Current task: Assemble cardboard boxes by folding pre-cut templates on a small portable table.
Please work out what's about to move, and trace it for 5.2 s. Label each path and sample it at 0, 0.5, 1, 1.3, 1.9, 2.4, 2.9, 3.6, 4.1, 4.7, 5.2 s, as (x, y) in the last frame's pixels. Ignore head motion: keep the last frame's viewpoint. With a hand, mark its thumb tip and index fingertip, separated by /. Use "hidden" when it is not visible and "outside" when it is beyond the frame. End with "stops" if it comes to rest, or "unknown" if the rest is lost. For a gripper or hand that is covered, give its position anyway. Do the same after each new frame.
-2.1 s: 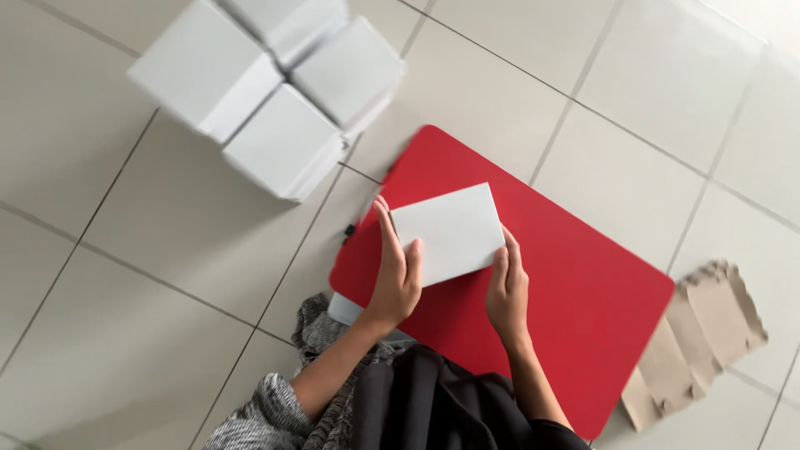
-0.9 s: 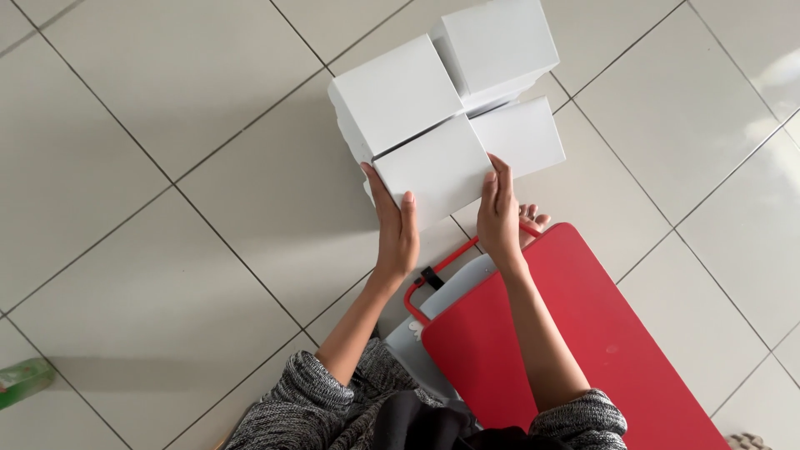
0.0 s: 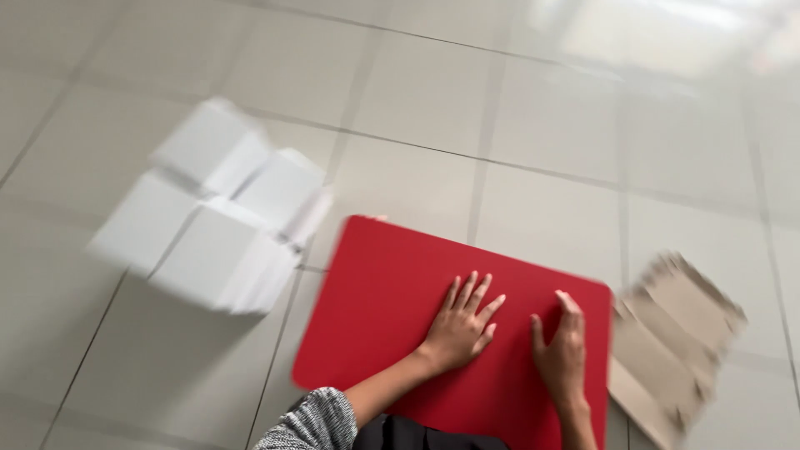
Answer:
foldable white and brown cardboard box template: (670, 347) (670, 347) (732, 269) (795, 255) (783, 248) (778, 247) (759, 250) (771, 273) (330, 314) (186, 344) (337, 363)
left hand: (494, 325)/(504, 296) (575, 324)/(580, 312) (558, 331)/(568, 324) (560, 350)/(563, 352) (538, 346)/(539, 339) (539, 364)/(541, 338) (548, 338)/(540, 335) (615, 288)/(621, 286) (354, 280)/(324, 245) (400, 374)/(395, 323) (351, 426)/(372, 414)
right hand: (537, 318)/(560, 292) (584, 333)/(608, 305) (576, 353)/(583, 320) (603, 332)/(592, 325) (605, 323)/(612, 322) (597, 338)/(596, 320) (619, 327)/(613, 317) (783, 375)/(750, 361) (443, 368)/(416, 363) (458, 347)/(474, 305) (478, 432)/(459, 410)

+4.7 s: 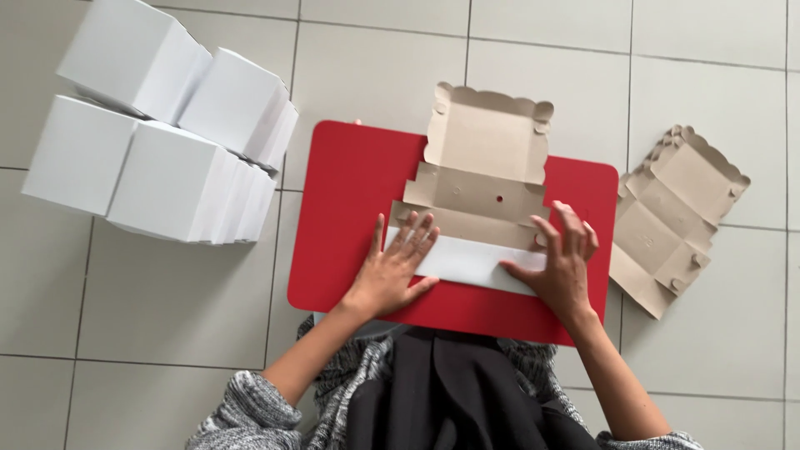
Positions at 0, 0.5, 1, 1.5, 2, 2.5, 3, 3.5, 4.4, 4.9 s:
foldable white and brown cardboard box template: (481, 196) (465, 244) (462, 234) (465, 233) (462, 231) (459, 230) (485, 196) (486, 155) (454, 162) (455, 176)
left hand: (437, 283)/(438, 231) (385, 327)/(410, 318) (449, 245)/(430, 190) (438, 220)/(447, 182) (449, 221)/(451, 181) (429, 209)/(415, 171) (454, 153)/(453, 144) (527, 202)/(515, 186) (508, 214)/(514, 199) (505, 216)/(504, 213)
right hand: (500, 262)/(529, 220) (512, 342)/(499, 321) (489, 241)/(505, 206) (464, 214)/(492, 158) (466, 224)/(471, 191) (495, 217)/(498, 187) (534, 191)/(543, 192) (537, 193)/(548, 204) (515, 220)/(526, 226) (514, 223)/(535, 223)

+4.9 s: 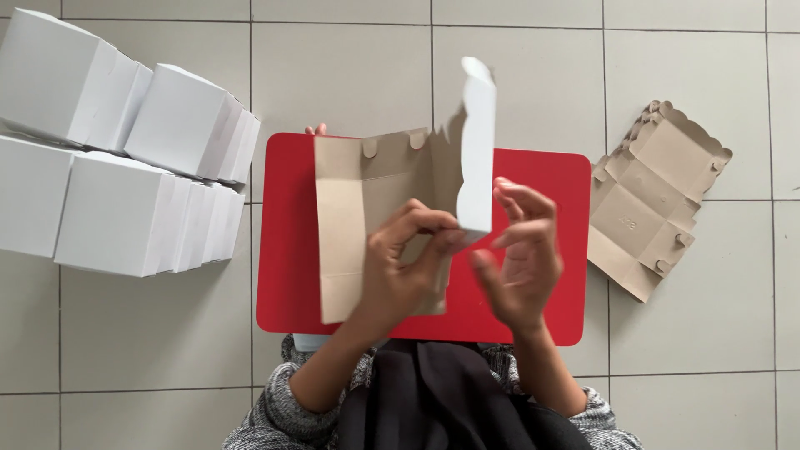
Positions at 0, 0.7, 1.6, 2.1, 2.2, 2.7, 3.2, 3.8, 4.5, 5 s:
foldable white and brown cardboard box template: (406, 194) (424, 195) (399, 203) (405, 200) (396, 192) (402, 189) (400, 173) (368, 194) stops
left hand: (461, 232)/(460, 229) (427, 306)/(421, 232) (443, 290)/(438, 261) (440, 318)/(463, 286) (423, 328)/(436, 260) (439, 271)/(442, 222) (419, 240)/(427, 220) (430, 251)/(425, 249) (418, 248)/(417, 241) (425, 251)/(428, 240)
right hand: (473, 238)/(496, 235) (479, 222)/(483, 234) (447, 244)/(442, 241) (444, 298)/(437, 289) (411, 306)/(403, 291) (522, 181)/(557, 158) (521, 164)/(531, 134) (430, 253)/(433, 226) (438, 249)/(446, 253) (436, 242)/(444, 247)

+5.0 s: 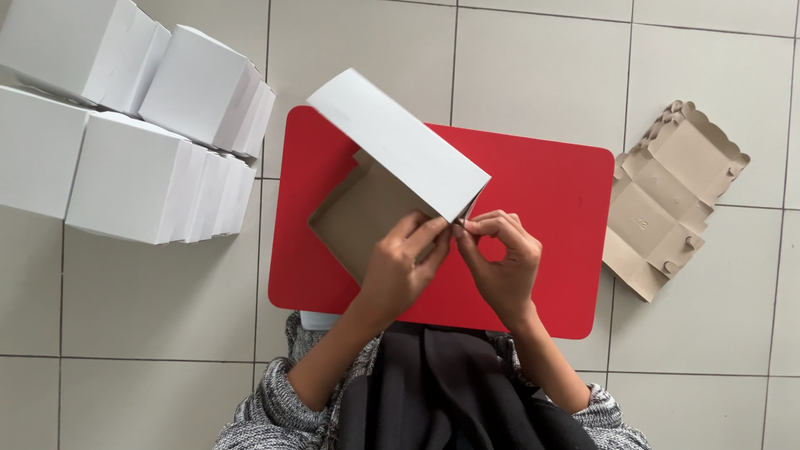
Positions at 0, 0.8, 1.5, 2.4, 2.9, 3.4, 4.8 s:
foldable white and brown cardboard box template: (394, 169) (399, 151) (372, 165) (366, 154) (416, 175) (450, 209) (429, 211)
left hand: (445, 234)/(450, 223) (442, 234)/(449, 201) (432, 205)/(433, 197) (431, 233)/(431, 216) (454, 293)/(457, 223) (474, 239)/(468, 247) (436, 209)/(435, 195)
right hand: (457, 225)/(465, 231) (444, 214)/(461, 204) (451, 213)/(450, 209) (472, 212)/(478, 201) (524, 281)/(516, 185) (507, 221)/(536, 191) (438, 272)/(465, 193)

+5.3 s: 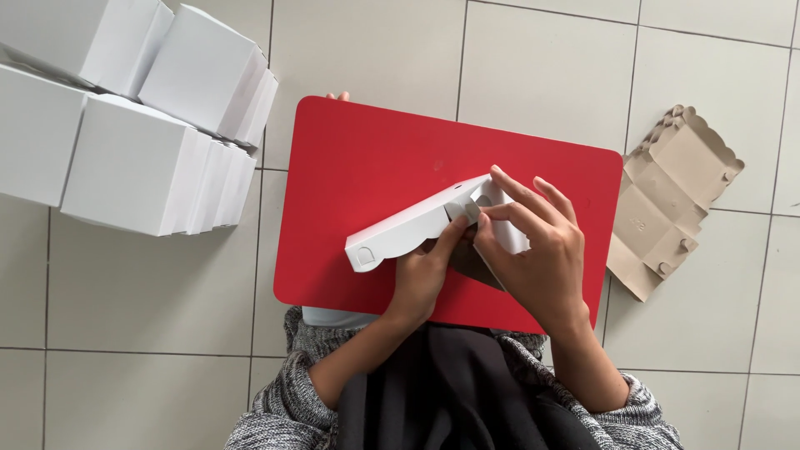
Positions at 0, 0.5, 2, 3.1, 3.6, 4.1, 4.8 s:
foldable white and brown cardboard box template: (440, 222) (437, 220) (438, 220) (447, 218) (453, 204) (449, 195) (465, 232)
left hand: (462, 219)/(469, 215) (462, 216)/(471, 220) (463, 242)/(461, 225) (468, 246)/(470, 242) (476, 232)/(476, 230) (464, 222)/(459, 195) (334, 222)/(340, 159)
right hand: (485, 214)/(488, 221) (485, 214)/(482, 217) (469, 211)/(468, 211) (480, 244)/(506, 222) (504, 230)/(511, 236) (481, 239)/(484, 231) (549, 177)/(537, 178)

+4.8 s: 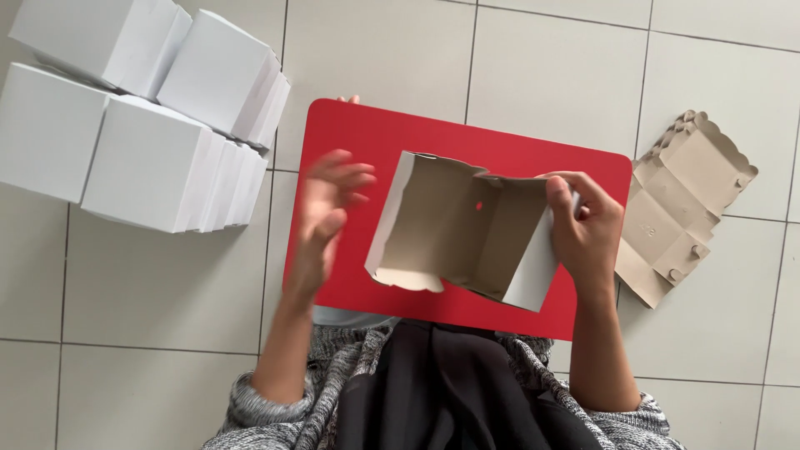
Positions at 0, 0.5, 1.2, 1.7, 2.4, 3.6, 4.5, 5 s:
foldable white and brown cardboard box template: (469, 231) (479, 249) (456, 207) (457, 203) (404, 177) (245, 46) (256, 51) (209, 73)
left hand: (340, 218)/(347, 158) (456, 242)/(449, 184) (431, 207)/(423, 156) (443, 213)/(417, 151) (380, 212)/(324, 184) (264, 109)/(192, 77) (257, 127)/(168, 78) (592, 342)/(637, 353)
right hand: (552, 177)/(540, 178) (480, 213)/(494, 174) (472, 269)/(463, 226) (462, 275)/(472, 208) (457, 177)/(457, 143) (250, 3)/outside outside/(270, 3) (452, 105)/(454, 84)

